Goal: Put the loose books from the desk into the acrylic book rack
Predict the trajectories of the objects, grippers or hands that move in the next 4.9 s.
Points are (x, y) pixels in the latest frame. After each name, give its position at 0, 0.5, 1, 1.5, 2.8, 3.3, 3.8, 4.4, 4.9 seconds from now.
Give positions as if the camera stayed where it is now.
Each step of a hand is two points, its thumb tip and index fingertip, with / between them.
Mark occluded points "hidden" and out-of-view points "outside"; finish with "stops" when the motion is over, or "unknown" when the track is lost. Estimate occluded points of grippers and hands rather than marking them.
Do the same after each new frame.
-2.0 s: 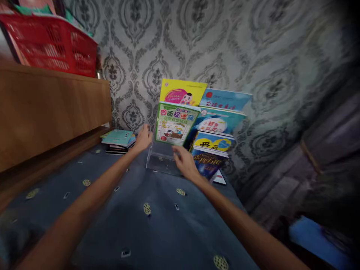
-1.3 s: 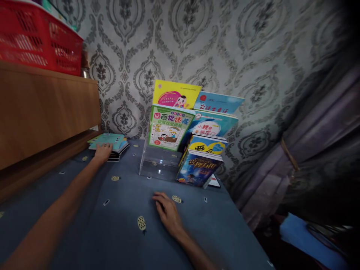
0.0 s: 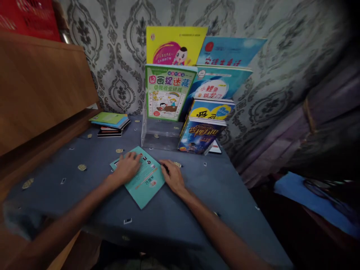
teal and white Journey to the West book: (141, 175) (150, 180) (155, 179) (156, 179) (153, 179) (156, 176) (164, 168) (163, 178) (162, 178)
left hand: (140, 163)/(141, 158) (138, 164)/(135, 165) (144, 166)/(148, 160) (146, 166)/(149, 160) (153, 202)/(158, 190) (157, 183)/(153, 186) (142, 143)/(144, 151) (145, 161)/(142, 168) (151, 157)/(154, 153)
right hand: (162, 166)/(156, 162) (159, 170)/(153, 166) (148, 182)/(146, 169) (169, 178)/(168, 165) (170, 212)/(166, 196) (177, 183)/(175, 174) (174, 171)/(169, 167) (173, 172)/(179, 178) (154, 167)/(150, 160)

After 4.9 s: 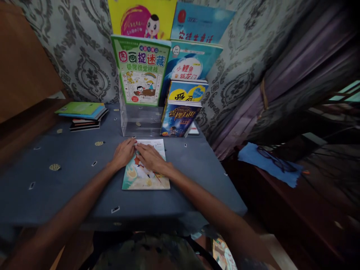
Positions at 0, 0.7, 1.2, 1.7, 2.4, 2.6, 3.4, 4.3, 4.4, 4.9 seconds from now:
left hand: (134, 145)/(137, 141) (133, 146)/(137, 142) (151, 156)/(157, 152) (156, 181)/(170, 183) (144, 183)/(154, 176) (132, 161)/(137, 154) (129, 152)/(133, 145) (137, 147)/(142, 144) (141, 147)/(147, 144) (155, 145)/(162, 143)
right hand: (138, 155)/(134, 148) (161, 145)/(156, 140) (161, 146)/(155, 140) (159, 147)/(155, 140) (159, 149)/(155, 143) (151, 152)/(148, 146) (145, 175)/(141, 164) (166, 146)/(160, 140) (167, 146)/(162, 137) (167, 145)/(166, 134)

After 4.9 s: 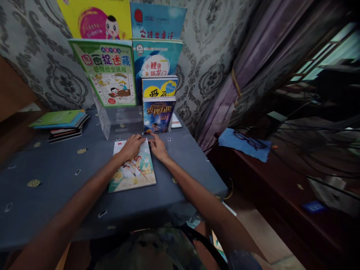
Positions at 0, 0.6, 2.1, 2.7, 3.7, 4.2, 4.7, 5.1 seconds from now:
teal and white Journey to the West book: (132, 164) (133, 162) (130, 165) (128, 151) (124, 154) (126, 155) (124, 153) (125, 150)
left hand: (139, 144)/(147, 141) (141, 160)/(151, 157) (120, 152)/(119, 153) (108, 141)/(117, 142) (113, 156)/(110, 152) (111, 155)/(110, 152) (114, 158)/(111, 151) (115, 161)/(111, 155)
right hand: (152, 143)/(149, 132) (151, 142)/(147, 135) (135, 162)/(139, 150) (146, 140)/(142, 135) (141, 154)/(144, 139) (144, 154)/(146, 138) (147, 152)/(146, 138) (147, 151)/(145, 141)

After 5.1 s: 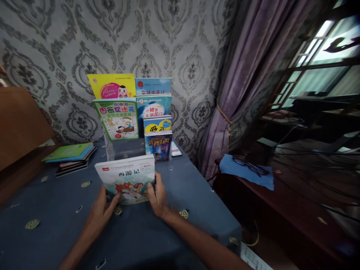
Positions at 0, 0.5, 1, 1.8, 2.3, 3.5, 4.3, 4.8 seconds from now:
teal and white Journey to the West book: (128, 182) (129, 182) (129, 181) (129, 202) (130, 203) (125, 203) (126, 201) (127, 201)
left hand: (118, 194)/(114, 188) (119, 193)/(116, 186) (120, 193)/(116, 186) (118, 179)/(121, 175) (122, 184)/(125, 180) (154, 192)/(151, 184) (153, 186)/(150, 185) (154, 188)/(151, 186)
right hand: (149, 182)/(147, 173) (149, 180)/(146, 173) (149, 180)/(146, 172) (153, 171)/(151, 171) (153, 178)/(149, 178) (156, 178)/(151, 172) (159, 174)/(154, 170) (157, 174)/(153, 172)

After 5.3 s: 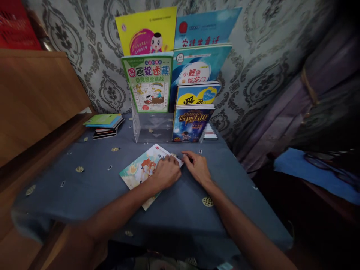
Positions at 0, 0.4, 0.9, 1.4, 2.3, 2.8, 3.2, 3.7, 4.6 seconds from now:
left hand: (178, 170)/(175, 165) (179, 170)/(175, 164) (174, 166)/(178, 163) (170, 173)/(176, 166) (169, 191)/(172, 181) (161, 205)/(167, 195) (160, 204)/(166, 196) (158, 206)/(166, 194) (144, 184)/(145, 172)
right hand: (184, 156)/(179, 153) (183, 159)/(178, 157) (187, 161)/(180, 158) (184, 164)/(177, 161) (176, 165)/(170, 158) (173, 170)/(167, 167) (170, 174)/(167, 168) (158, 203)/(164, 170) (168, 200)/(164, 170)

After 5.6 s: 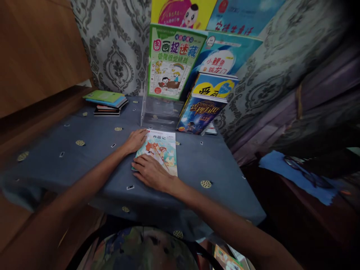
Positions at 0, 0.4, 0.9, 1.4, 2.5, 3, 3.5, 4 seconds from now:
teal and white Journey to the West book: (157, 152) (155, 153) (154, 151) (154, 151) (156, 153) (157, 154) (158, 149) (162, 143)
left hand: (146, 136)/(149, 132) (145, 136)/(149, 132) (145, 136)/(148, 131) (145, 137)/(147, 134) (146, 139)/(149, 134) (153, 130)/(150, 132) (157, 113)/(156, 117) (156, 133)/(148, 120)
right hand: (132, 173)/(131, 168) (167, 141)/(165, 135) (167, 140)/(167, 135) (172, 171)/(168, 159) (166, 143)/(171, 135) (164, 143)/(169, 133) (169, 128)/(165, 123) (173, 136)/(189, 115)

